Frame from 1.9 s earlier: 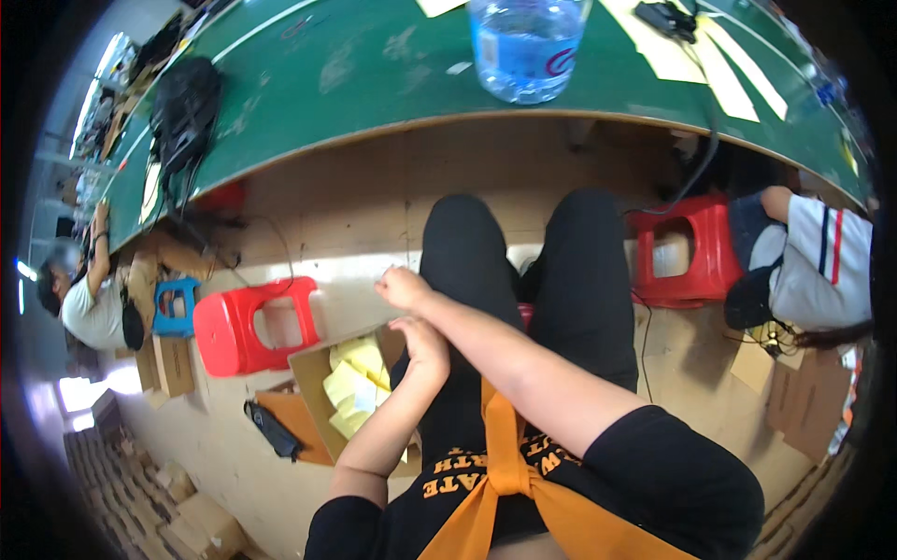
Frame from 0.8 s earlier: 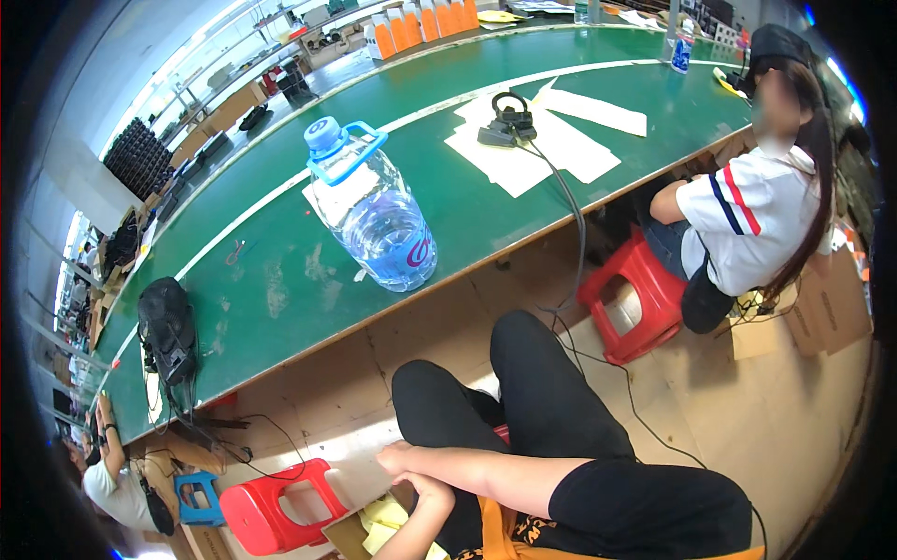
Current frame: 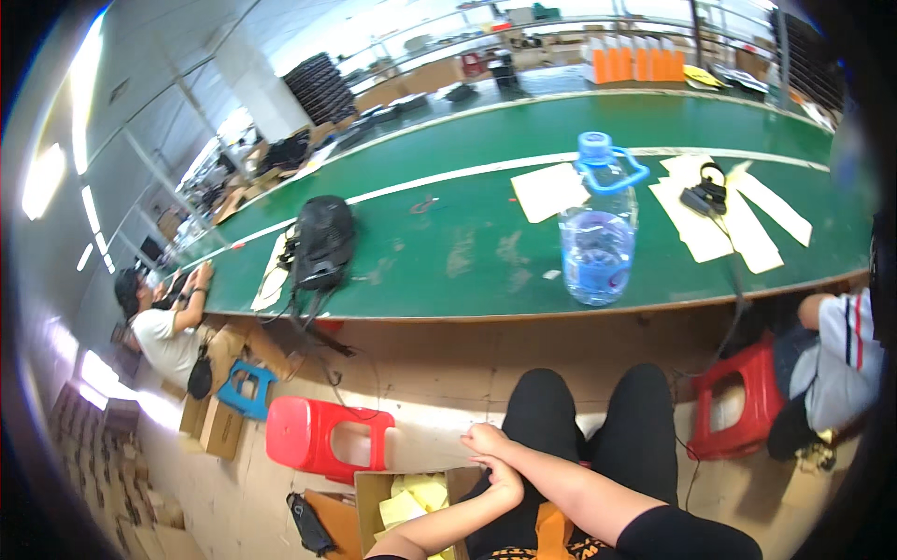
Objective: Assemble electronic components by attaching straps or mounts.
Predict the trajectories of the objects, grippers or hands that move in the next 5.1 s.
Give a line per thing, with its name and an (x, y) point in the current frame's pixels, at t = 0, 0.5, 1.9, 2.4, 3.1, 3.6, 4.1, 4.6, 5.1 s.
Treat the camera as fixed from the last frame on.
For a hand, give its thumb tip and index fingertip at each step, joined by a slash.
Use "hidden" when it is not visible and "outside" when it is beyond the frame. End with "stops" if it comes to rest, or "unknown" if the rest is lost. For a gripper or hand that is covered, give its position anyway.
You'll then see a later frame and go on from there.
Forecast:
left hand: (474, 475)/(471, 458) (491, 471)/(495, 451) (493, 472)/(496, 458) (490, 473)/(493, 458) (494, 471)/(491, 458) (501, 469)/(491, 458) stops

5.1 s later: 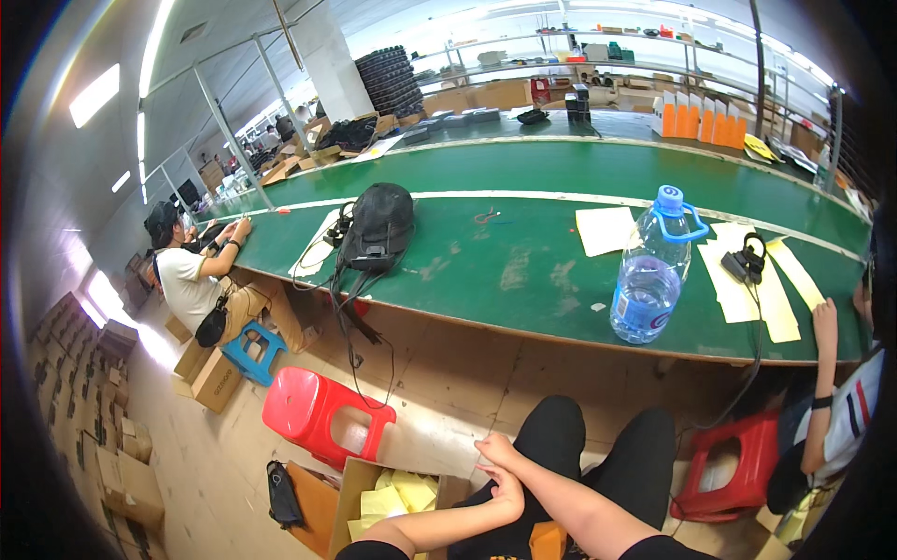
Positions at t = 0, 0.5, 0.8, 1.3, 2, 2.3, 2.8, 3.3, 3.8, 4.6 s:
left hand: (495, 488)/(488, 470) (497, 487)/(489, 471) (492, 485)/(485, 470) (532, 472)/(534, 462) (533, 490)/(530, 488) (677, 438)/(684, 441) (773, 290)/(784, 288) (766, 293)/(778, 288) (759, 270)/(767, 265) (755, 275)/(755, 274)
right hand: (475, 443)/(484, 449) (476, 450)/(485, 454) (473, 447)/(481, 452) (470, 446)/(472, 447) (482, 439)/(483, 442) (681, 458)/(679, 453) (757, 500)/(746, 509) (805, 329)/(808, 330) (816, 325)/(815, 325) (819, 326)/(817, 325)

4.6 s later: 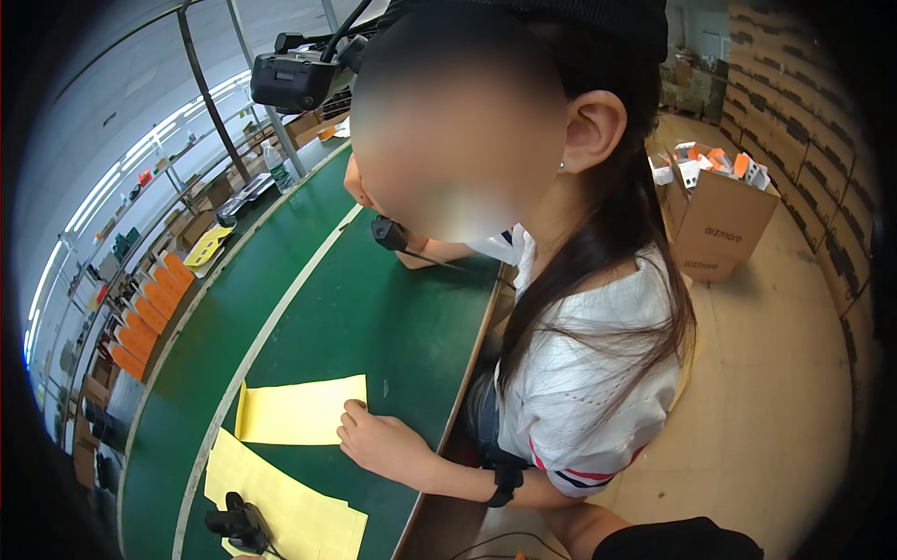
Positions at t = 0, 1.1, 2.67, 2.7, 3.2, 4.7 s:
left hand: outside/(256, 559) outside/(254, 558) (259, 557)/outside (259, 557)/outside outside outside

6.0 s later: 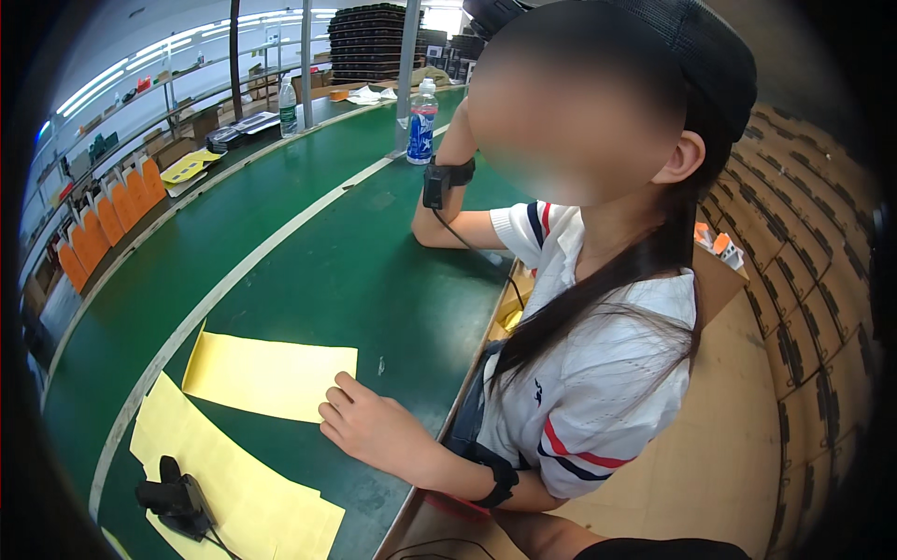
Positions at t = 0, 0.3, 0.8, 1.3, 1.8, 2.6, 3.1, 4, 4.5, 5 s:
right hand: (364, 412)/(357, 413) (365, 410)/(358, 413) (359, 414)/(354, 416) (364, 412)/(361, 413) (355, 408)/(353, 410) (351, 411)/(349, 414) (352, 415)/(349, 417) (457, 483)/(461, 475) (511, 509)/(512, 506) outside

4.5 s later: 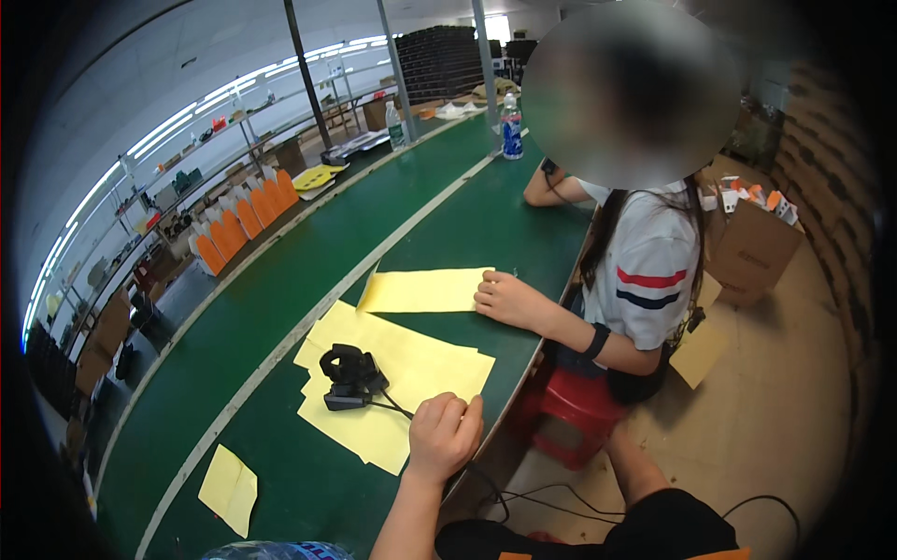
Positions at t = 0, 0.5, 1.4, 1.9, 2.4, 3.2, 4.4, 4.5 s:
left hand: (470, 418)/(477, 405) (498, 495)/(505, 484) outside outside unknown
right hand: (605, 434)/(606, 434) (637, 504)/(638, 499) outside outside outside/(491, 558) outside/(491, 559) outside outside

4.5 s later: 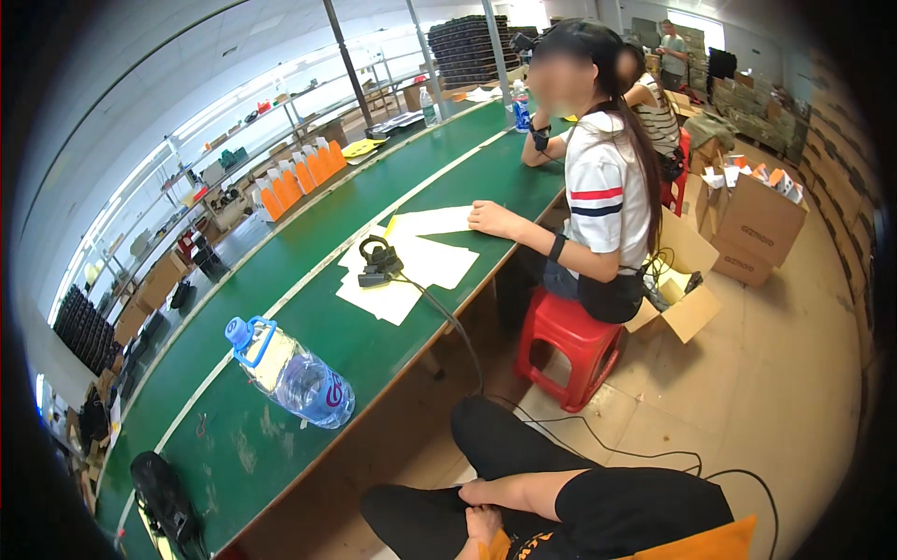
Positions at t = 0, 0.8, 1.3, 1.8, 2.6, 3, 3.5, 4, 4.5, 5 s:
left hand: (498, 522)/(490, 513) (495, 517)/(489, 515) (504, 508)/(500, 511) stops
right hand: (469, 498)/(470, 493) (469, 504)/(470, 502) (462, 514)/(467, 511) (474, 513)/(477, 507) (482, 497)/(484, 489) stops

